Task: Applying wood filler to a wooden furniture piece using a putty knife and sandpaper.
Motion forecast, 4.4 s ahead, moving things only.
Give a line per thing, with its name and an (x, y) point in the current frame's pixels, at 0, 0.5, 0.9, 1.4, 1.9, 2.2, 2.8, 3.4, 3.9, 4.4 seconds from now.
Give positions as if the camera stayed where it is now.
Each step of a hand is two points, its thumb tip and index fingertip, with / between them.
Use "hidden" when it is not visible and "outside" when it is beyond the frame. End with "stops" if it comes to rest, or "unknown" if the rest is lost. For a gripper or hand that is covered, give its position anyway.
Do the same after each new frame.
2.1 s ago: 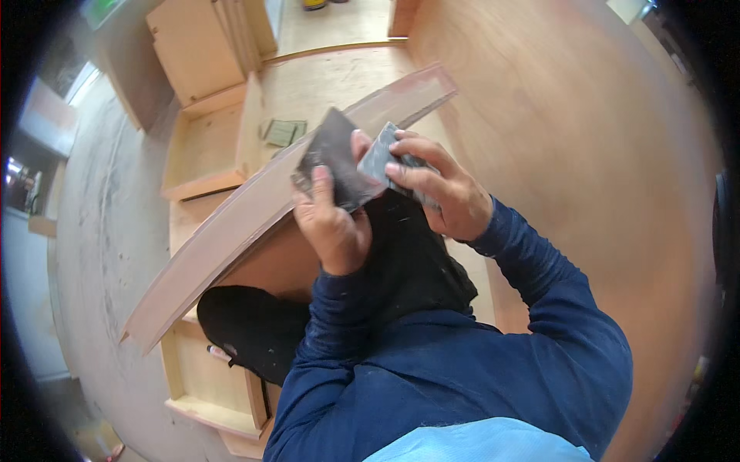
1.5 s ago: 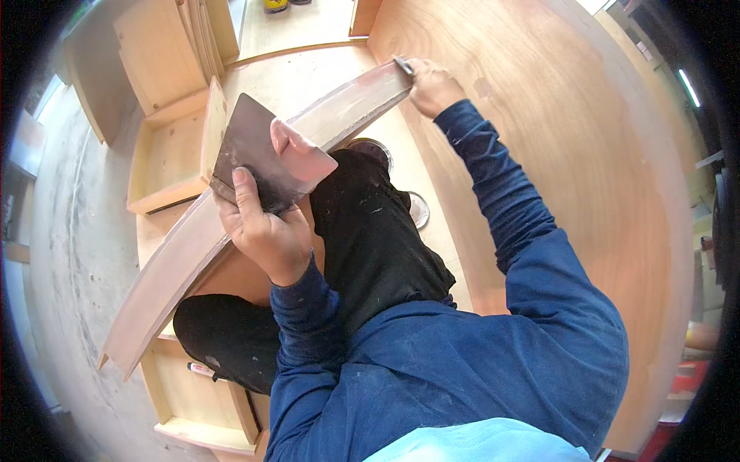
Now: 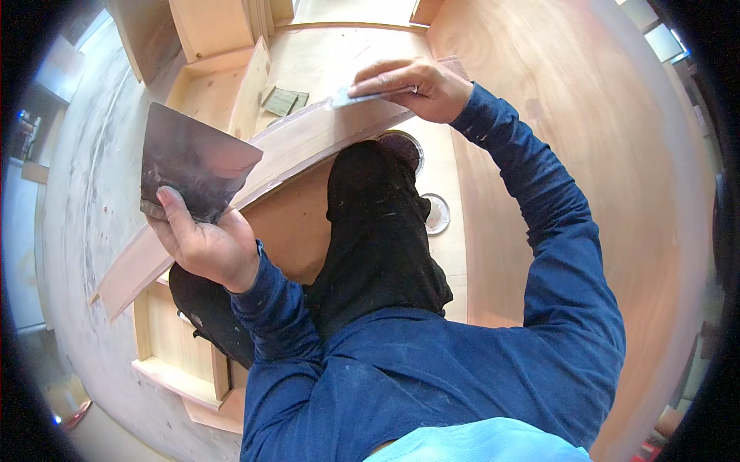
wide dark metal putty knife: (194, 164) (198, 165) (200, 170) (212, 166) (213, 165) (211, 166) (219, 162) (223, 160) (221, 162) (227, 160)
small blue-gray scraper with black grip: (364, 96) (403, 72) (362, 102) (438, 87) (411, 86) (456, 61) (432, 85) (440, 83) (472, 63) (444, 79)
left hand: (167, 188)/(150, 173) (160, 192)/(155, 170) (162, 200)/(152, 178) (170, 192)/(164, 170) (174, 191)/(160, 170) (171, 193)/(158, 170) (177, 188)/(168, 166) (181, 184)/(170, 167) (182, 188)/(170, 168) (184, 185)/(176, 162)
right hand: (384, 90)/(354, 92) (440, 73)/(404, 80) (394, 113)/(360, 125) (463, 96)/(438, 101) (444, 86)/(411, 89) (489, 68)/(457, 63) (455, 94)/(431, 100) (465, 91)/(442, 92) (497, 73)/(473, 67) (465, 87)/(441, 92)

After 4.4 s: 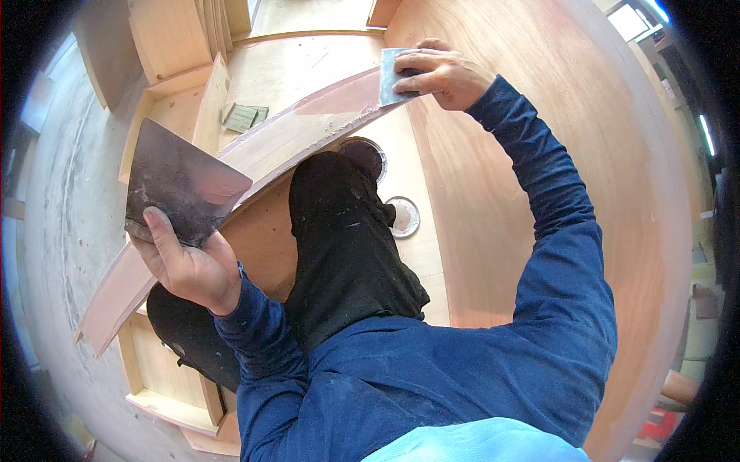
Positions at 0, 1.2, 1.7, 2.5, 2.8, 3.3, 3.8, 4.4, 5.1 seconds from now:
wide dark metal putty knife: (183, 182) (323, 161) (210, 160) (140, 216) (138, 228) (86, 302) (85, 302) (86, 303) (87, 293)
small blue-gray scraper with black grip: (400, 76) (383, 157) (349, 112) (339, 95) (150, 170) (175, 190) (205, 166) (167, 201) (190, 203)
left hand: (142, 212)/(134, 189) (300, 164)/(297, 141) (174, 181)/(171, 157) (116, 237)/(109, 219) (121, 244)/(119, 232) (83, 327)/(75, 336) (82, 333)/(70, 321) (80, 340)/(70, 320) (78, 330)/(71, 311)
right hand: (423, 81)/(398, 89) (413, 175)/(386, 174) (378, 127)/(343, 123) (369, 109)/(321, 87) (210, 160)/(150, 194) (197, 188)/(163, 203) (236, 152)/(205, 168) (194, 210)/(178, 222) (242, 173)/(191, 213)

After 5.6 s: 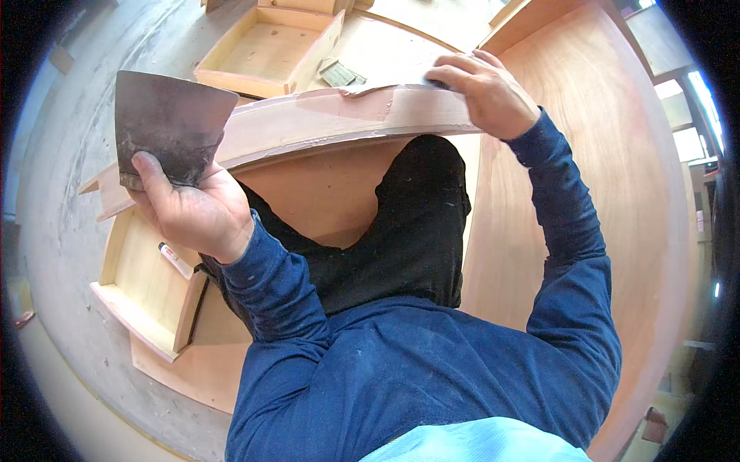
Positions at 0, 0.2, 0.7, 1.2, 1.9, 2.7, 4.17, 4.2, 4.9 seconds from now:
wide dark metal putty knife: (170, 127) (172, 125) (179, 118) (270, 89) (289, 88) (303, 89) (326, 94) (331, 96) (344, 108)
small blue-gray scraper with black grip: (435, 79) (362, 90) (422, 97) (388, 100) (382, 98) (428, 105) (493, 99) (487, 97) (408, 112)
left hand: (131, 160)/(128, 136) (134, 154)/(131, 132) (141, 149)/(137, 128) (222, 101)/(216, 77) (249, 90)/(246, 67) (270, 94)/(260, 71) (293, 100)/(284, 80) (294, 98)/(288, 79) (313, 108)/(315, 90)
right hand: (469, 89)/(436, 75) (394, 108)/(355, 104) (452, 113)/(415, 111) (434, 119)/(390, 108) (412, 116)/(371, 116) (462, 117)/(429, 113) (516, 116)/(490, 108) (513, 112)/(489, 103) (448, 144)/(415, 125)

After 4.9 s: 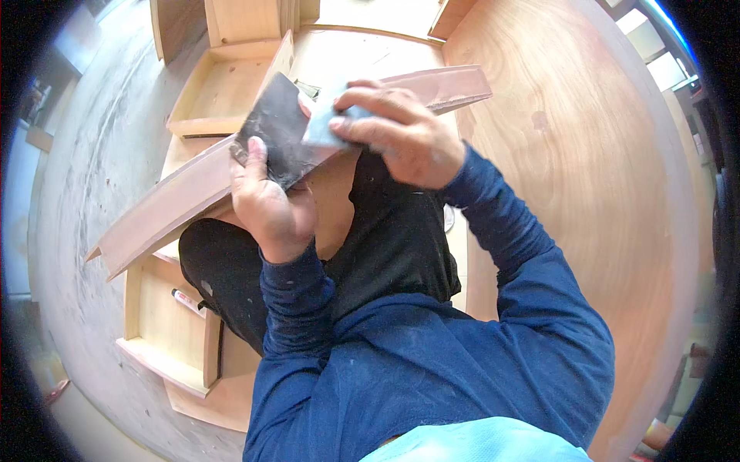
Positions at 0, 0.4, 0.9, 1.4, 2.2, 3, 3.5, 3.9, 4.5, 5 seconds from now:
wide dark metal putty knife: (281, 132) (183, 160) (195, 166) (154, 188) (136, 211) (145, 202) (170, 182) (176, 176) (180, 169) (185, 166)
small blue-gray scraper with black grip: (334, 118) (328, 111) (328, 114) (252, 159) (251, 150) (290, 121) (309, 121) (280, 130) (323, 104) (310, 113)
left hand: (251, 141)/(253, 123) (147, 184)/(139, 160) (165, 177)/(155, 159) (138, 210)/(119, 202) (120, 232)/(109, 223) (127, 219)/(113, 210) (136, 206)/(127, 187) (135, 209)/(130, 184) (137, 197)/(137, 171) (146, 186)/(137, 166)
right hand: (387, 135)/(340, 129) (372, 122)/(332, 119) (373, 113)/(331, 110) (299, 161)/(244, 171) (303, 136)/(256, 169) (339, 118)/(294, 139) (358, 122)/(320, 132) (313, 147)/(295, 150) (368, 117)/(326, 124) (358, 150)/(353, 139)

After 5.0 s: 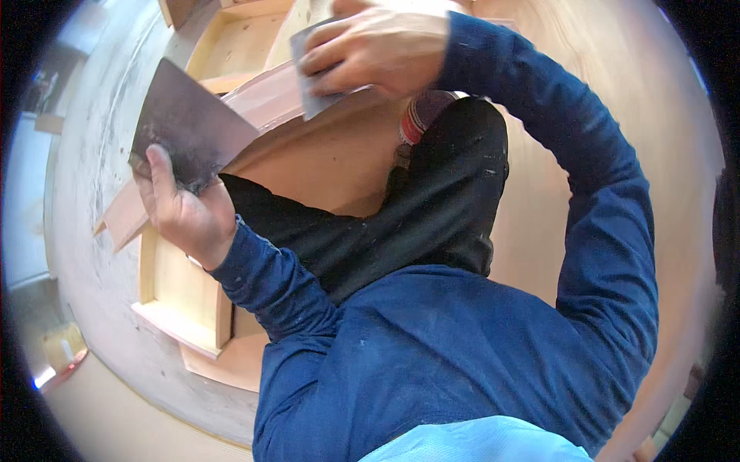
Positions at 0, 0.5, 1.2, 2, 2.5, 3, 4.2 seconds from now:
wide dark metal putty knife: (190, 127) (192, 124) (191, 123) (203, 118) (207, 120) (210, 120) (173, 147)
small blue-gray scraper with black grip: (320, 67) (439, 47) (417, 42) (477, 37) (494, 46) (480, 47) (300, 66)
left hand: (149, 150)/(142, 131) (151, 145)/(144, 122) (151, 141)/(147, 118) (170, 132)/(160, 112) (171, 138)/(159, 120) (171, 138)/(163, 118) (140, 184)/(137, 151)
right hand: (373, 105)/(367, 93) (471, 73)/(448, 74) (456, 88)/(444, 76) (509, 63)/(479, 65) (516, 69)/(489, 71) (506, 71)/(485, 72) (355, 70)/(294, 71)

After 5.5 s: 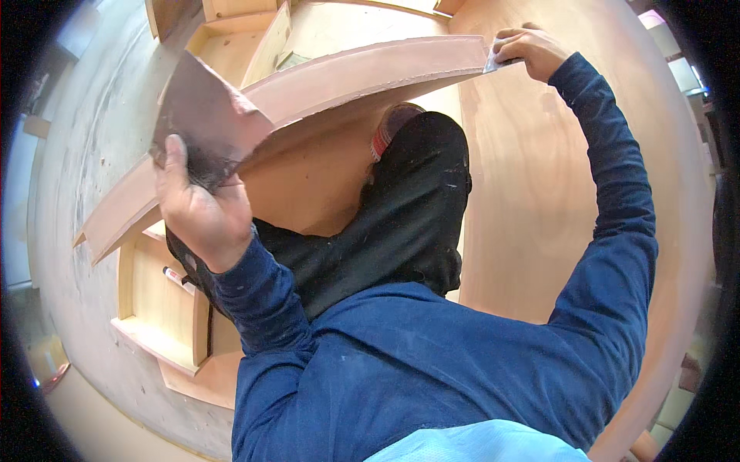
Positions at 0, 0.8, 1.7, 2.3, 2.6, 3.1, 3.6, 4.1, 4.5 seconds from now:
wide dark metal putty knife: (206, 121) (280, 121) (374, 130) (419, 152) (420, 152) (416, 147) (387, 126) (351, 114) (260, 108)
small blue-gray scraper with black grip: (501, 57) (372, 96) (522, 90) (500, 92) (500, 61) (486, 69) (423, 147) (437, 99) (344, 168)
left hand: (169, 143)/(169, 119) (241, 131)/(243, 108) (340, 128)/(329, 103) (396, 144)/(394, 126) (397, 141)/(397, 124) (392, 137)/(392, 120) (374, 130)/(379, 114) (324, 115)/(312, 94) (239, 135)/(223, 126)
right hand: (524, 54)/(496, 54) (414, 126)/(377, 102) (513, 112)/(511, 79) (505, 112)/(499, 87) (513, 79)/(505, 57) (508, 87)/(494, 71) (447, 182)/(427, 159) (468, 135)/(443, 107) (388, 170)/(346, 160)

